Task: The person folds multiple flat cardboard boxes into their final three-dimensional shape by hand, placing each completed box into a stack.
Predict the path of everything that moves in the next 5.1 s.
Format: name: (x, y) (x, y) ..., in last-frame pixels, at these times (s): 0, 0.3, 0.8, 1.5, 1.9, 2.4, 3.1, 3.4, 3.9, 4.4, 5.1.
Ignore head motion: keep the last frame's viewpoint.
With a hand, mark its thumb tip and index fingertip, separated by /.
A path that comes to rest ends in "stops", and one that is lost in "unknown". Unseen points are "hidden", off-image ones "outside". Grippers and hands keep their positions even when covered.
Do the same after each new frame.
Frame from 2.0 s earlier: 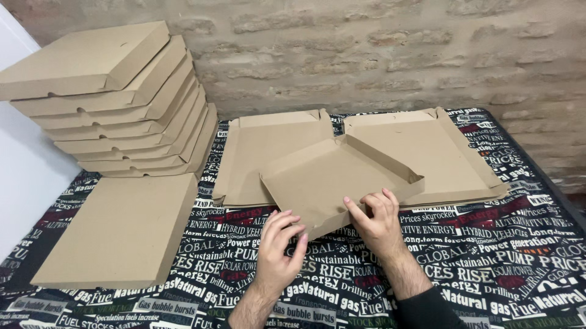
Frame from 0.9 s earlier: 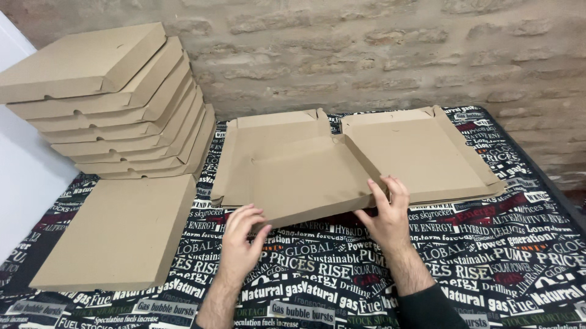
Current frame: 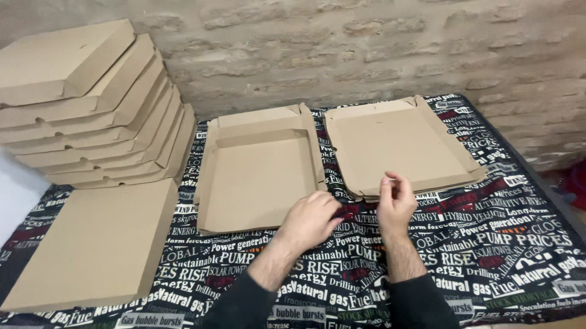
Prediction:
cardboard pizza box lid: (396, 148) (396, 148) (407, 143) (421, 149) (412, 150) (416, 150) (418, 170) (409, 160) (421, 154) (419, 152) (416, 179)
left hand: (340, 222)/(339, 208) (376, 198)/(373, 195) (375, 194)/(374, 195) (399, 201)/(403, 192) (382, 200)/(377, 199) (386, 194)/(384, 191) (316, 178)/(324, 178) (307, 168)/(317, 170) (406, 225)/(399, 201) (402, 210)/(396, 208) (333, 210)/(335, 207)
right hand: (386, 181)/(385, 175) (412, 179)/(411, 177) (420, 169)/(418, 167) (431, 174)/(424, 178) (431, 173)/(428, 180) (427, 173)/(423, 178) (490, 177)/(451, 168) (472, 178)/(446, 174) (459, 170)/(445, 163) (443, 174)/(434, 169) (491, 186)/(452, 176)

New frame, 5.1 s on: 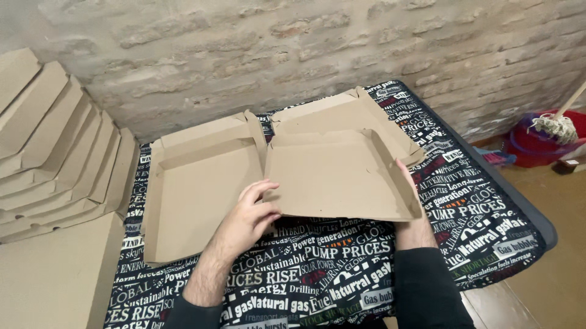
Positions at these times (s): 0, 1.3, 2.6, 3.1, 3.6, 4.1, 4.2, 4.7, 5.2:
cardboard pizza box lid: (337, 175) (355, 144) (334, 158) (358, 141) (358, 141) (361, 138) (368, 129) (316, 87) (193, 115)
left hand: (279, 215)/(280, 212) (334, 196)/(331, 195) (254, 178)/(248, 155) (340, 203)/(331, 200) (340, 202)/(335, 203) (269, 223)/(265, 218) (217, 231)/(213, 226) (191, 262)/(150, 233) (190, 257)/(153, 236)
right hand: (424, 165)/(392, 161) (386, 164)/(385, 165) (393, 159)/(376, 155) (391, 166)/(391, 159) (390, 164)/(391, 158) (398, 153)/(396, 154) (402, 152)/(400, 154) (333, 112)/(340, 98) (229, 146)/(230, 118)

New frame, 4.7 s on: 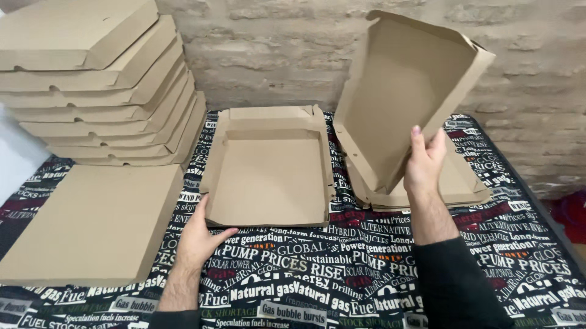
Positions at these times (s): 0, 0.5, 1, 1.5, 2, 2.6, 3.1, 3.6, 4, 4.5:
cardboard pizza box lid: (407, 101) (288, 96) (244, 140) (263, 171) (265, 175) (272, 176) (269, 176) (268, 172) (264, 174) (246, 186)
left hand: (237, 233)/(207, 195) (235, 228)/(206, 198) (236, 229)/(209, 198) (235, 225)/(190, 194) (232, 232)/(220, 197) (234, 234)/(220, 199) (218, 218)/(202, 198) (215, 219)/(206, 201) (213, 217)/(196, 204) (237, 227)/(219, 227)
right hand: (417, 129)/(428, 118) (313, 134)/(319, 109) (268, 153)/(266, 130) (266, 219)/(255, 193) (300, 227)/(290, 203) (331, 218)/(334, 210) (328, 214)/(335, 206) (329, 216)/(333, 196) (325, 219)/(330, 195) (317, 233)/(318, 202)

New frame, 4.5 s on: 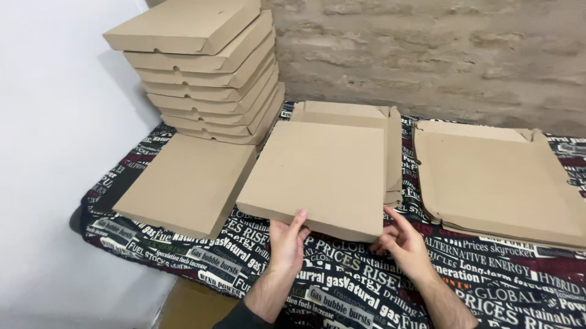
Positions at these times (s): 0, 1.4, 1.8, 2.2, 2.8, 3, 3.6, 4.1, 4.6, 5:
cardboard pizza box lid: (319, 175) (175, 175) stops
cardboard pizza box base: (353, 117) (353, 117) (353, 117) (344, 148) (344, 145) (346, 143) (419, 190) (414, 192) (418, 189) (425, 188)
left hand: (304, 212)/(286, 209) (212, 195)/(203, 191) (350, 204)/(347, 185) (350, 204)/(344, 185) (332, 186)/(342, 178) (338, 184)/(345, 180) (347, 217)/(343, 208) (359, 249)/(352, 237) (358, 239)/(354, 235) (362, 237)/(362, 235)
right hand: (381, 237)/(386, 206) (369, 243)/(366, 237) (373, 239)/(370, 235) (373, 239)/(371, 235) (374, 239)/(373, 235) (375, 239)/(373, 233) (424, 216)/(458, 197) (408, 225)/(412, 203) stops

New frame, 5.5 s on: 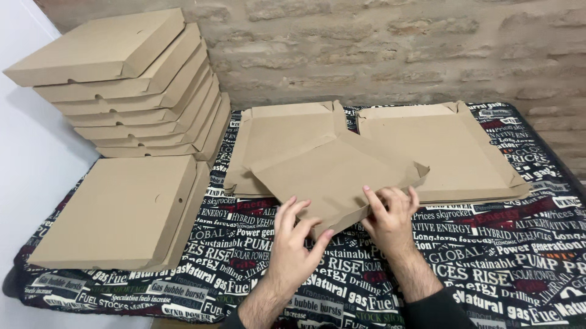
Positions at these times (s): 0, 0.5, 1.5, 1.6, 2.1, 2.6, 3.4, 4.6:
cardboard pizza box base: (337, 183) (335, 194) (358, 176) (359, 176) (348, 174) (346, 184) (338, 187) (345, 179)
left hand: (331, 232)/(320, 222) (258, 222)/(257, 223) (313, 223)/(312, 214) (310, 222)/(308, 215) (285, 214)/(281, 208) (270, 212)/(246, 187) (268, 224)/(272, 221) (297, 225)/(295, 222)
right hand: (363, 211)/(368, 188) (392, 190)/(417, 166) (366, 204)/(358, 193) (367, 205)/(360, 192) (406, 198)/(463, 173) (383, 198)/(393, 187) (426, 171)/(429, 162) (373, 200)/(369, 184)

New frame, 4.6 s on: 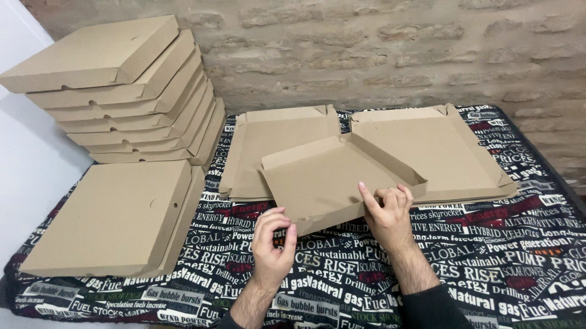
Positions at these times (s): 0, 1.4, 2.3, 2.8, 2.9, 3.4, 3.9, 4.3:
cardboard pizza box base: (339, 181) (288, 173) (299, 173) stops
cardboard pizza box lid: (430, 152) (430, 152) (430, 153) (450, 142) (454, 142) (446, 166) stops
left hand: (292, 227)/(290, 224) (245, 225)/(239, 219) (393, 200)/(390, 202) (402, 170)/(400, 170) (407, 169)/(406, 168) (392, 209)/(381, 176) (384, 189)/(382, 189) (390, 190)/(390, 189)
right hand: (367, 202)/(362, 186) (345, 222)/(344, 192) (432, 186)/(423, 185) (441, 178)/(450, 166) (441, 183)/(454, 166) (428, 189)/(426, 180) stops

